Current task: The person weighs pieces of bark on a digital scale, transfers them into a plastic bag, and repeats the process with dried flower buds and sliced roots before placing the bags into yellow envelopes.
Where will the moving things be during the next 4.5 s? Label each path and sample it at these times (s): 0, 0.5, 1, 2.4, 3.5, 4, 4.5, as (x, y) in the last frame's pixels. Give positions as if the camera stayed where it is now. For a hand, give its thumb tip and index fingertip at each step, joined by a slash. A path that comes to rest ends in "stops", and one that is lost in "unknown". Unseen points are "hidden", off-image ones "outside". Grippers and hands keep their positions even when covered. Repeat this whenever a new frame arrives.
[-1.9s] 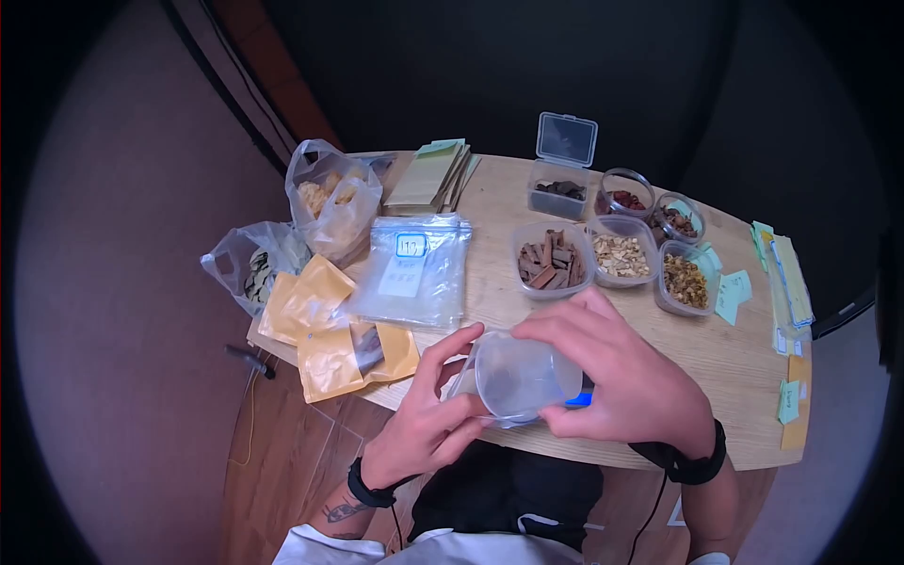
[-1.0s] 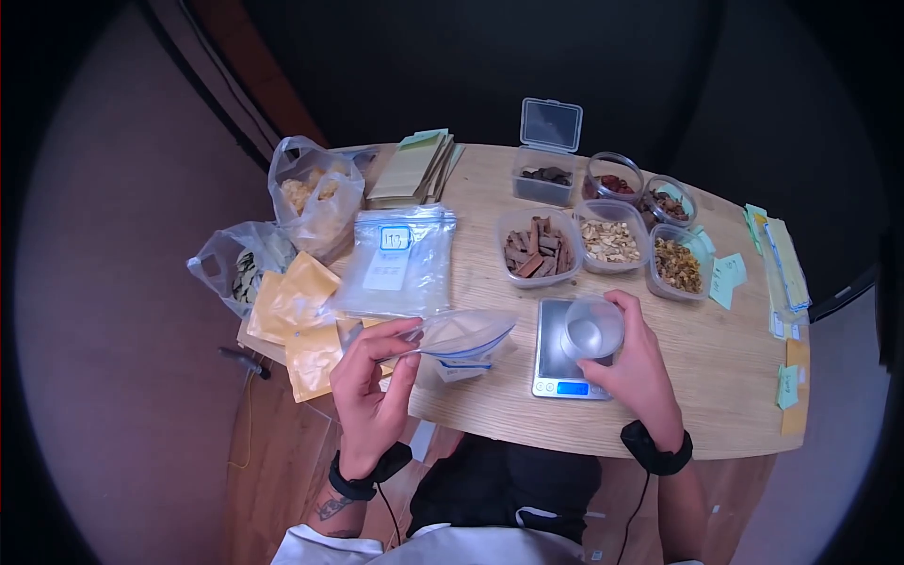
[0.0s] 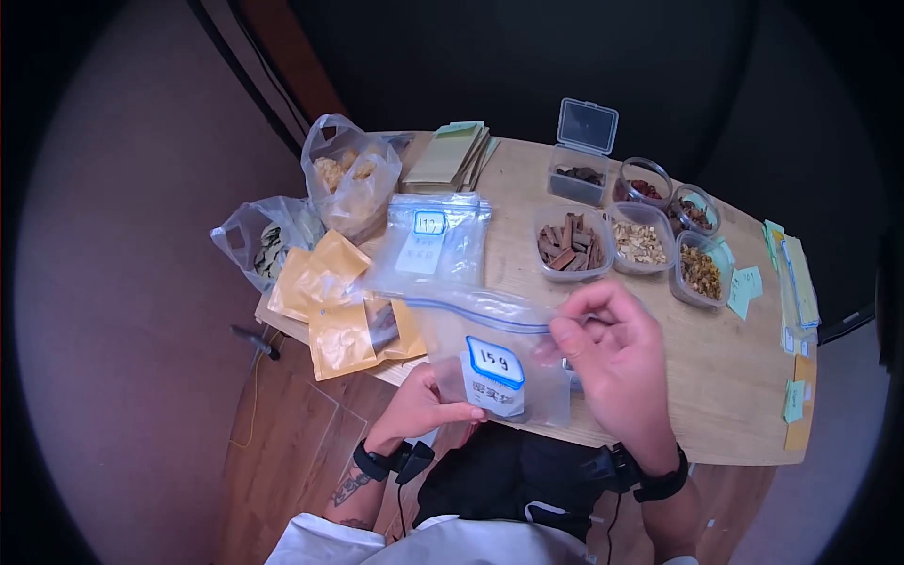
zip bag labeled 15 g with bark: (487, 360) (495, 374) (519, 391) (520, 420) (487, 453) (500, 444) (488, 516)
left hand: (480, 413)/(485, 378) (471, 408)/(469, 378) (463, 384)/(466, 369) (518, 415)/(508, 412) (493, 444)/(487, 441) (547, 485)/(551, 479) (498, 526)/(496, 525)
right hand: (554, 321)/(562, 320) (573, 352)/(584, 344) (564, 394)/(572, 385) (536, 428)/(540, 422) (573, 502)/(600, 501) (588, 492)/(599, 491) (593, 558)/(600, 551)

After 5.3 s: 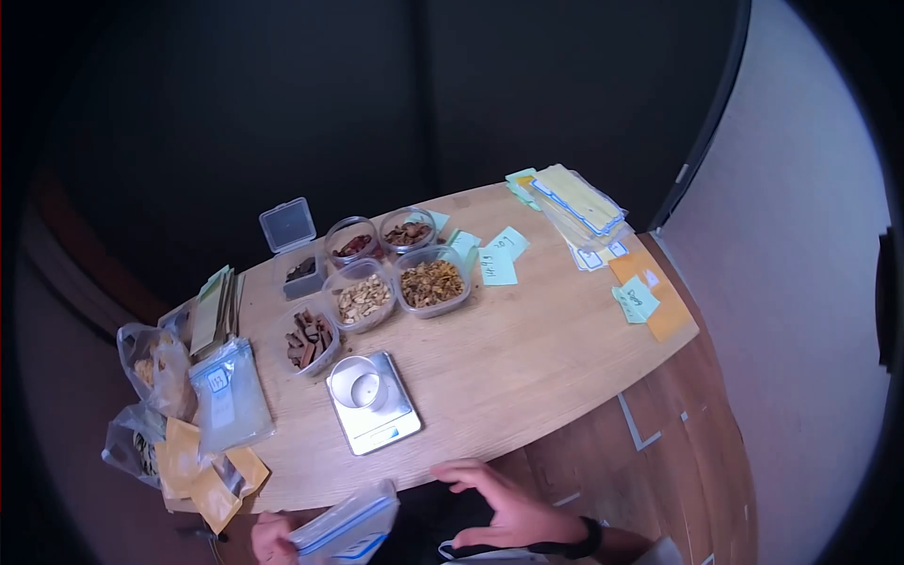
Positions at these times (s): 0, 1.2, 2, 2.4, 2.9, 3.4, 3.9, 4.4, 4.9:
zip bag labeled 15 g with bark: (347, 528) (582, 281) stops
zip bag labeled 17.3: (229, 400) (229, 400) (227, 396) (199, 396) (240, 408) (233, 426) (279, 514) (325, 501) (338, 500)
zip bag labeled 18 g: hidden hidden hidden (221, 394) (225, 390) (224, 401) (237, 415) stops
left hand: (289, 537)/(298, 530) outside/(287, 536) (221, 436)/(216, 424) (165, 433)/(162, 433) (226, 450)/(216, 445) (203, 455)/(199, 458) (249, 533)/(258, 532) (263, 537)/(274, 534) (274, 525)/(272, 522)
right hand: (452, 540)/(440, 473) (588, 447)/(581, 451) (441, 487)/(438, 469) (473, 472)/(472, 459) (491, 470)/(492, 455) (457, 515)/(450, 506) (338, 496)/(325, 479) (364, 487)/(359, 488) (375, 483)/(378, 489)

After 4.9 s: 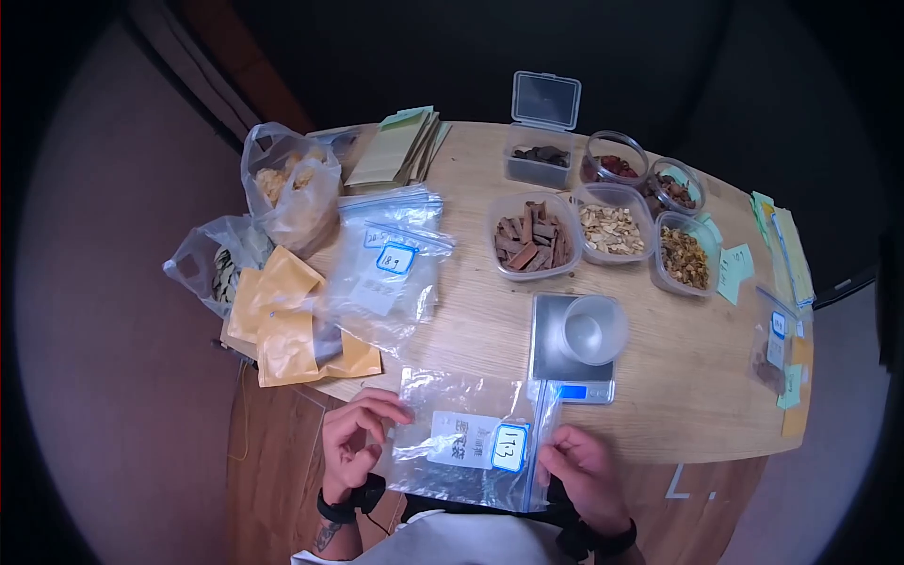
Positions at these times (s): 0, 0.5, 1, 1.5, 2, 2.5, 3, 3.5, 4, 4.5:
zip bag labeled 17.3: (472, 441) (482, 454) (493, 488) (468, 490) (472, 486) (486, 483) (486, 465) (496, 486) (493, 457) (408, 252)
left hand: (381, 447)/(379, 441) (490, 474)/(474, 470) (464, 480)/(449, 485) (457, 466)/(440, 474) (460, 514)/(451, 462) (474, 537)/(471, 438) (486, 523)/(479, 412) (479, 536)/(505, 421) (477, 526)/(500, 383) (350, 219)/(390, 169)
right hand: (543, 449)/(543, 458) (519, 470)/(519, 474) (516, 479)/(530, 484) (465, 528)/(478, 495) (482, 536)/(468, 516) (477, 534)/(475, 522) (489, 541)/(487, 527) (499, 537)/(487, 520) (488, 503)/(470, 470) (736, 303)/(736, 292)

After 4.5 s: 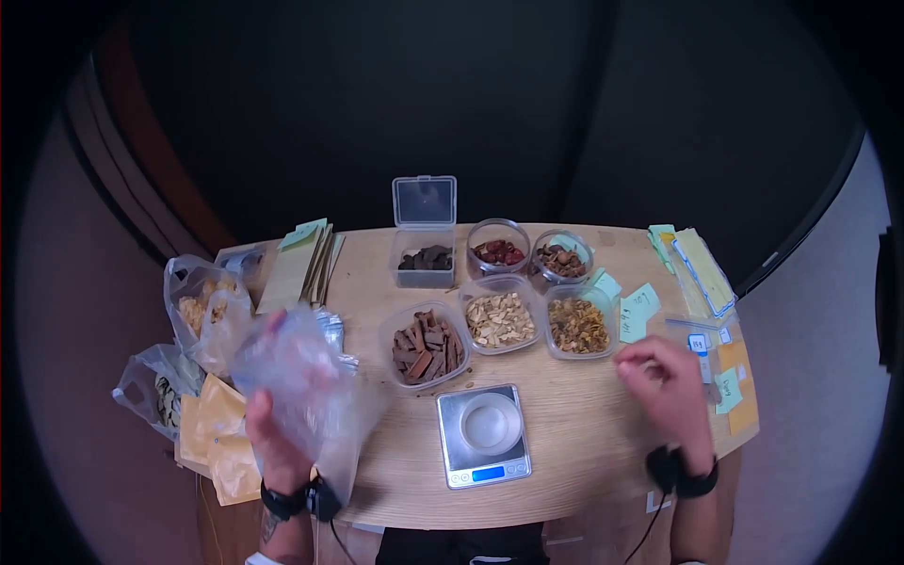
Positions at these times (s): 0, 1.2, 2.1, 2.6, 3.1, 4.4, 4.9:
zip bag labeled 17.3: (311, 395) (305, 332) (327, 332) (326, 341) (333, 346) stops
pinch of dried flower buds: hidden hidden (613, 320) (596, 327) (514, 411) (489, 424) (489, 424)
left hand: (255, 393)/(282, 326) (280, 325)/(273, 281) (301, 321)/(274, 279) (297, 313)/(298, 296) (298, 313)/(303, 303) stops
right hand: (624, 369)/(622, 358) (582, 319)/(583, 315) (593, 309)/(591, 307) (580, 324)/(575, 317) (491, 422)/(488, 411) (495, 424)/(491, 415) (528, 381)/(526, 372)

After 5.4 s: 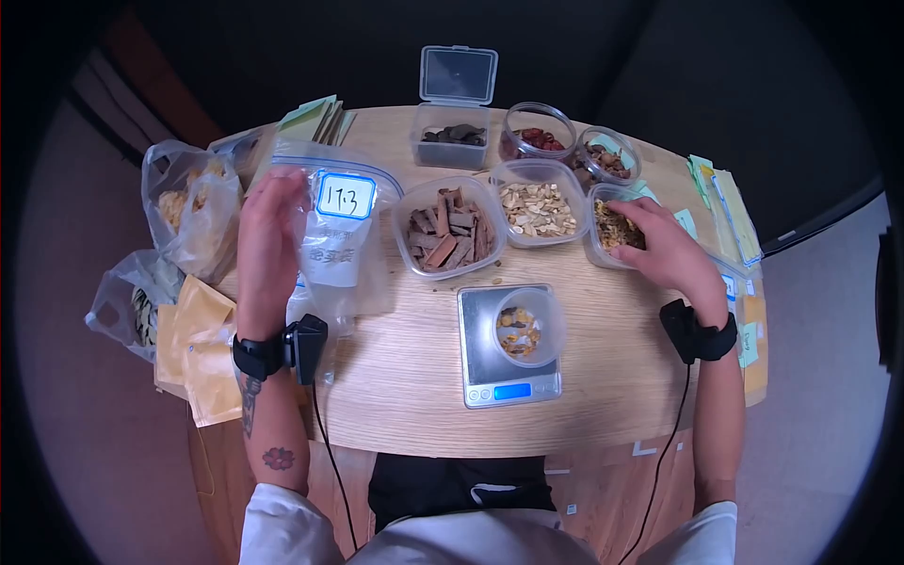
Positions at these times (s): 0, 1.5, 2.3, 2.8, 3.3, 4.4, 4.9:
larger pinch of dried flower buds: hidden (629, 216) (637, 207) (642, 213) (637, 220) (551, 312) (536, 315)
right hand: (616, 252)/(613, 205) (621, 225)/(613, 200) (633, 214)/(628, 198) (635, 211)/(628, 202) (630, 218)/(625, 207) (538, 327)/(525, 295) (524, 334)/(518, 295)

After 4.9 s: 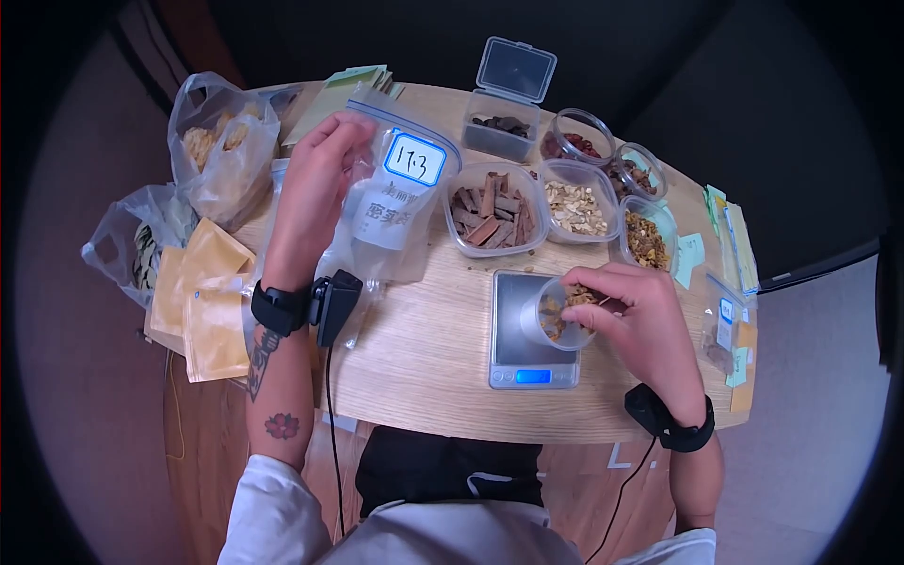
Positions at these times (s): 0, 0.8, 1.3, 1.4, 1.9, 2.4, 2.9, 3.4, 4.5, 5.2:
larger pinch of dried flower buds: (582, 299) (570, 308) (571, 311) (571, 310) (572, 311) (566, 309) (568, 309) (567, 308) (549, 314) (549, 314)
right hand: (569, 316)/(568, 279) (568, 324)/(565, 288) (576, 328)/(570, 293) (577, 328)/(571, 292) (584, 323)/(576, 293) (580, 323)/(579, 296) (582, 320)/(585, 309) (583, 317)/(587, 311) (595, 299)/(596, 297) (635, 255)/(643, 215)

